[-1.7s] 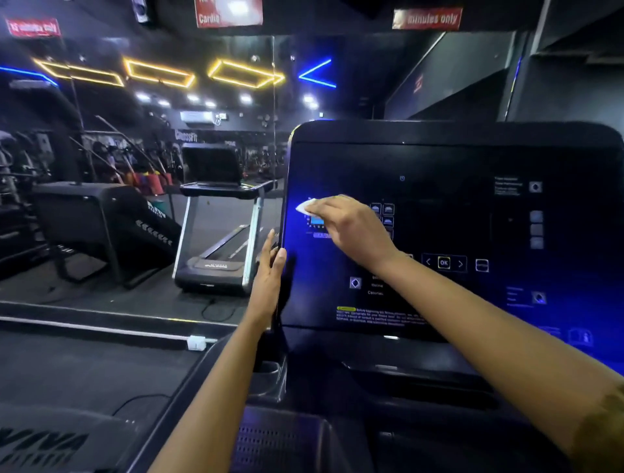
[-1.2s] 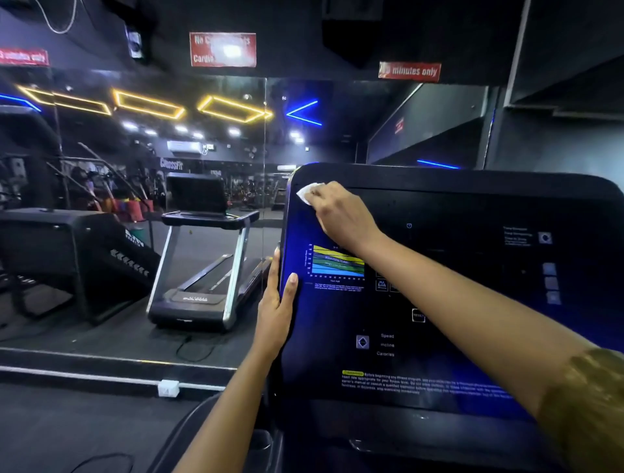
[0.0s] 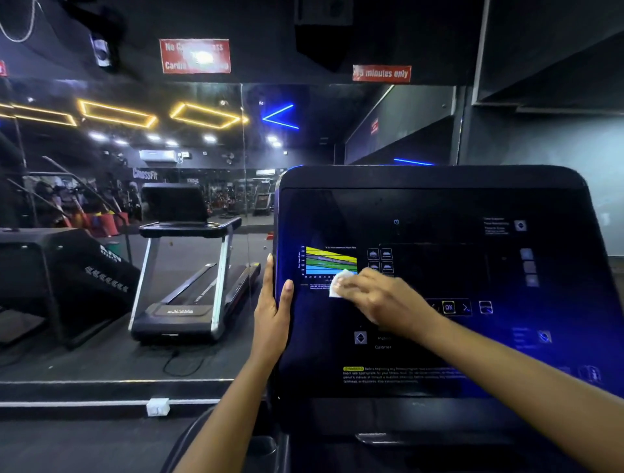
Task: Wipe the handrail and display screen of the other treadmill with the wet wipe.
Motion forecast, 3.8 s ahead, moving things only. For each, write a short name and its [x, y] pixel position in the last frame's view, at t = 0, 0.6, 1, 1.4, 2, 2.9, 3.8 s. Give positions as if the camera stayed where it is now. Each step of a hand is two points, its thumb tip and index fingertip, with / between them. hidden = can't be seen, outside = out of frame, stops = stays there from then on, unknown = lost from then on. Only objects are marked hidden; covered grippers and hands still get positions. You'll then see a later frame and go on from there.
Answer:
white wet wipe: [338, 284] [343, 260] [346, 183] [317, 268] [291, 276] [323, 350] [325, 360]
left hand: [290, 280]/[272, 254] [292, 276]/[272, 255] [289, 283]/[272, 255] [289, 283]/[273, 256] [282, 277]/[273, 257] [287, 306]/[271, 277] [284, 322]/[268, 297]
right hand: [356, 290]/[339, 286] [357, 271]/[339, 261] [367, 194]/[348, 181] [331, 277]/[313, 270] [298, 285]/[287, 281] [334, 366]/[316, 357] [340, 372]/[320, 365]

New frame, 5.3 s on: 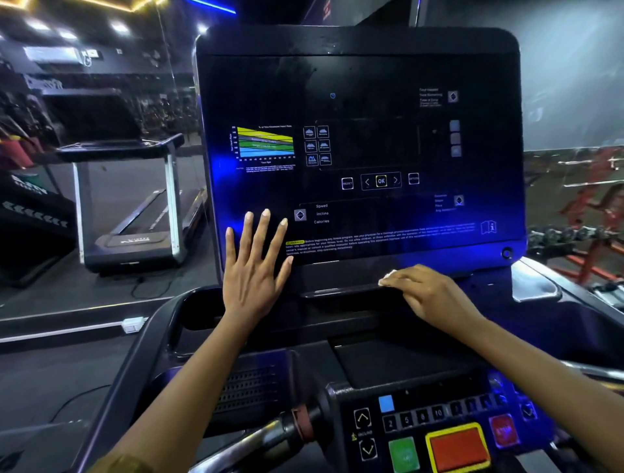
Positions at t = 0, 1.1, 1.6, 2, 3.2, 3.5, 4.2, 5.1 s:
white wet wipe: [388, 278] [372, 217] [299, 93] [248, 40] [307, 57] [296, 174] [273, 209] [322, 235]
left hand: [287, 255]/[279, 219] [318, 241]/[313, 205] [268, 152]/[249, 114] [269, 142]/[249, 104] [272, 136]/[250, 106] [273, 136]/[251, 106] [251, 168]/[235, 131] [292, 182]/[277, 147]
right hand: [394, 289]/[371, 280] [392, 228]/[371, 216] [321, 98]/[301, 82] [270, 63]/[252, 54] [329, 77]/[307, 68] [312, 187]/[293, 177] [290, 230]/[269, 218] [340, 252]/[314, 241]

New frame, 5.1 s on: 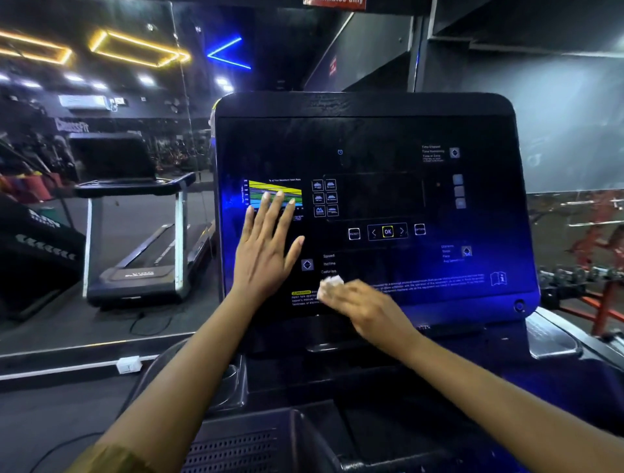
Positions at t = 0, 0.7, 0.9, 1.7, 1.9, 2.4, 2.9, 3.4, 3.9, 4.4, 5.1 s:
white wet wipe: [329, 286] [335, 332] [378, 332] [352, 155] [356, 246] [348, 108] [375, 214] [366, 141] [362, 230] [349, 310] [363, 328]
left hand: [299, 232]/[286, 199] [307, 238]/[291, 202] [307, 239]/[292, 204] [309, 215]/[290, 182] [309, 216]/[291, 182] [308, 216]/[291, 181] [308, 216]/[291, 181] [307, 216]/[291, 181] [306, 216]/[291, 182] [306, 257]/[294, 224] [309, 268]/[300, 234]
right hand: [347, 303]/[320, 291] [354, 344]/[333, 338] [399, 344]/[378, 334] [364, 183]/[346, 170] [371, 261]/[353, 252] [373, 121]/[348, 114] [395, 233]/[369, 223] [388, 161]/[361, 149] [389, 223]/[360, 220] [365, 320]/[345, 315] [390, 339]/[362, 335]

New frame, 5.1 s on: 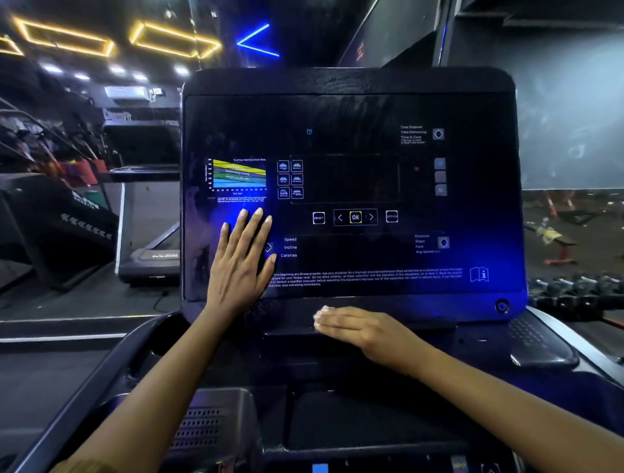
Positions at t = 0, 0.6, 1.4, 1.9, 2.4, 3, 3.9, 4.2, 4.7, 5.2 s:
white wet wipe: [322, 315] [291, 331] [348, 294] [413, 231] [366, 248] [404, 101] [371, 96] [457, 89] [376, 73] [474, 77]
left hand: [271, 251]/[263, 216] [293, 257]/[286, 223] [334, 238]/[324, 203] [336, 239]/[324, 202] [336, 239]/[324, 203] [350, 194]/[337, 159] [356, 194]/[342, 160] [358, 190]/[342, 161] stops
right hand: [348, 329]/[321, 323] [327, 335]/[295, 329] [371, 303]/[348, 295] [438, 240]/[420, 223] [383, 262]/[366, 250] [420, 120]/[406, 100] [391, 114]/[368, 100] [479, 114]/[462, 88] [387, 98]/[370, 83] [478, 101]/[463, 85]

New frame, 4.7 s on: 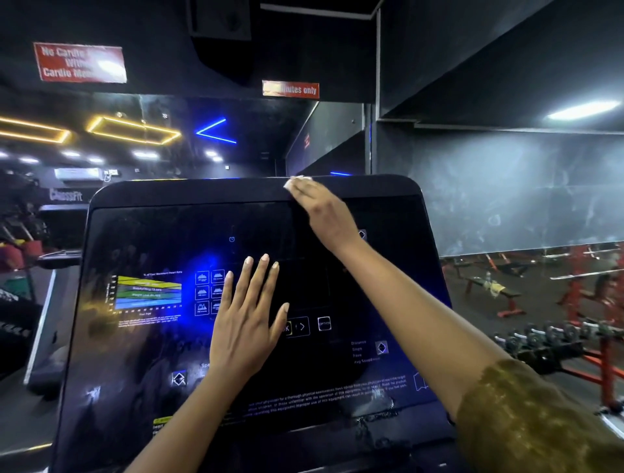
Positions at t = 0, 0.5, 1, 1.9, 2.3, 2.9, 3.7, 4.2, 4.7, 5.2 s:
white wet wipe: [295, 182] [384, 183] [328, 312] [360, 267] [361, 259] [403, 216] [397, 233] [415, 346] [382, 229] [379, 319]
left hand: [285, 297]/[269, 264] [285, 296]/[269, 264] [283, 300]/[268, 262] [284, 299]/[270, 262] [309, 305]/[297, 266] stops
right hand: [308, 204]/[292, 189] [390, 203]/[377, 189] [357, 315]/[327, 304] [394, 268]/[370, 253] [380, 281]/[361, 264] [437, 242]/[408, 221] [422, 243]/[401, 227] [437, 353]/[415, 336] [395, 252]/[380, 237] [396, 328]/[380, 315]

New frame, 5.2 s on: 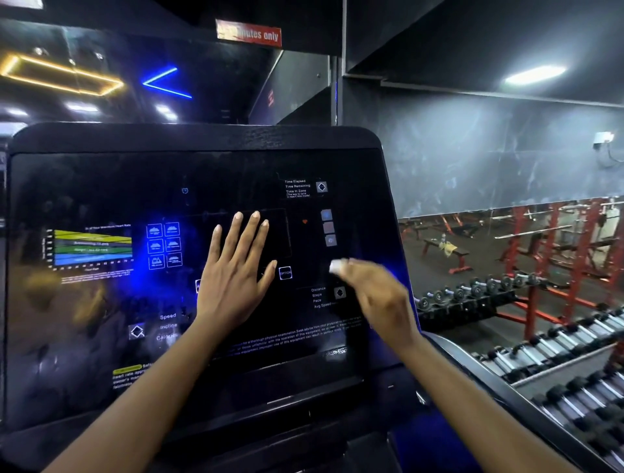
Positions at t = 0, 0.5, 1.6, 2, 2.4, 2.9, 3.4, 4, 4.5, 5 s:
white wet wipe: [337, 266] [348, 293] [290, 225] [258, 270] [359, 288] [368, 336] [406, 323] [395, 322] [352, 371] [324, 366]
left hand: [272, 258]/[258, 220] [271, 259]/[258, 222] [250, 325]/[240, 284] [251, 327]/[241, 283] [268, 340]/[264, 298] [272, 346]/[268, 302] [272, 345]/[268, 302] [272, 347]/[268, 304] stops
right hand: [353, 274]/[339, 263] [361, 310]/[347, 293] [311, 235]/[290, 222] [277, 277]/[257, 267] [377, 299]/[358, 282] [388, 336]/[371, 325] [424, 342]/[407, 321] [405, 339]/[394, 316] [377, 377]/[359, 356] [325, 379]/[318, 366]

